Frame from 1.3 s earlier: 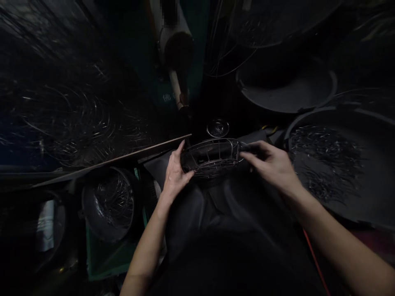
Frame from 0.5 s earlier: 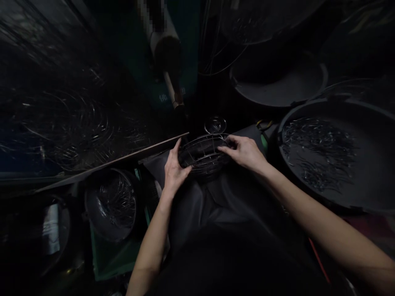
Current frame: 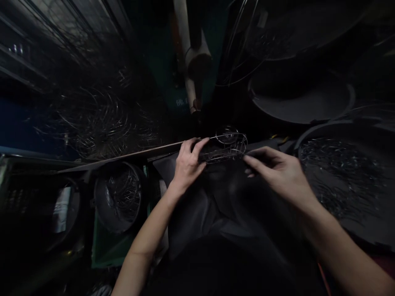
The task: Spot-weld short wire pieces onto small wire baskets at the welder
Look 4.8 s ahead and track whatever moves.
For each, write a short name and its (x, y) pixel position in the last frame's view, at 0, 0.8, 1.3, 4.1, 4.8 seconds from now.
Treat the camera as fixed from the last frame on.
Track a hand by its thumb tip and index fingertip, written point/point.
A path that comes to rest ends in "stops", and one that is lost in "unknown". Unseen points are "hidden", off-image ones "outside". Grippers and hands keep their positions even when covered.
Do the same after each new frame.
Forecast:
round wire basket: (217, 150) (214, 133) (214, 128) (224, 164) (219, 144)
left hand: (201, 159)/(206, 139) (199, 145)/(206, 128) (200, 140)/(206, 122) (215, 174)/(212, 150) (210, 156)/(215, 136)
right hand: (251, 159)/(250, 156) (215, 136)/(217, 136) (217, 132)/(219, 131) (251, 171)/(251, 166) (221, 145)/(225, 147)

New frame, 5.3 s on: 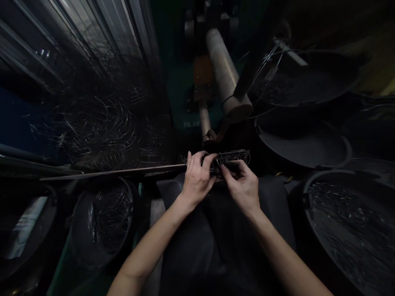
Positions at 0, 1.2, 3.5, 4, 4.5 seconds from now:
round wire basket: (220, 160) (219, 153) (233, 183) (225, 185) (218, 168)
left hand: (210, 172)/(216, 155) (211, 164)/(215, 148) (243, 189)/(249, 170) (204, 192)/(206, 168) (204, 176)/(217, 159)

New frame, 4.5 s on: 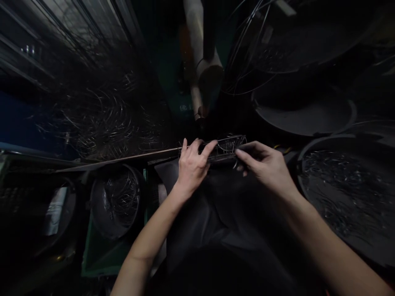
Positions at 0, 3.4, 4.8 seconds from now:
round wire basket: (216, 149) (216, 163) (191, 148)
left hand: (204, 158)/(214, 140) (204, 173)/(200, 153) (181, 161)/(171, 141)

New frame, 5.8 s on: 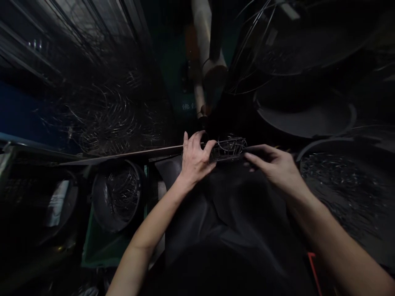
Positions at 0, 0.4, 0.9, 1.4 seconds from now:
round wire basket: (217, 149) (214, 146) (214, 136) (214, 130)
left hand: (214, 158)/(214, 141) (212, 154)/(212, 139) (210, 147)/(209, 131) (210, 140)/(208, 124)

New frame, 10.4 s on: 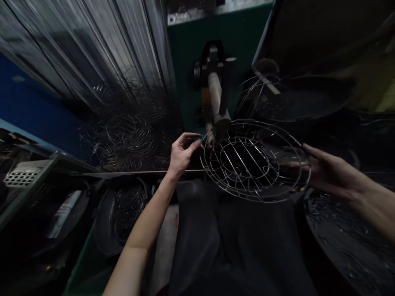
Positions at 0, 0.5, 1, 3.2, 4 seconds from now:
round wire basket: (253, 160) (259, 186) (193, 206) (198, 146) (191, 157)
left hand: (203, 140)/(202, 136) (202, 146)/(197, 140) (157, 207)/(147, 206) unknown
right hand: (299, 142)/(292, 154) (324, 174)/(314, 182) (224, 182)/(216, 193) (216, 146)/(224, 143) (213, 143)/(223, 138)

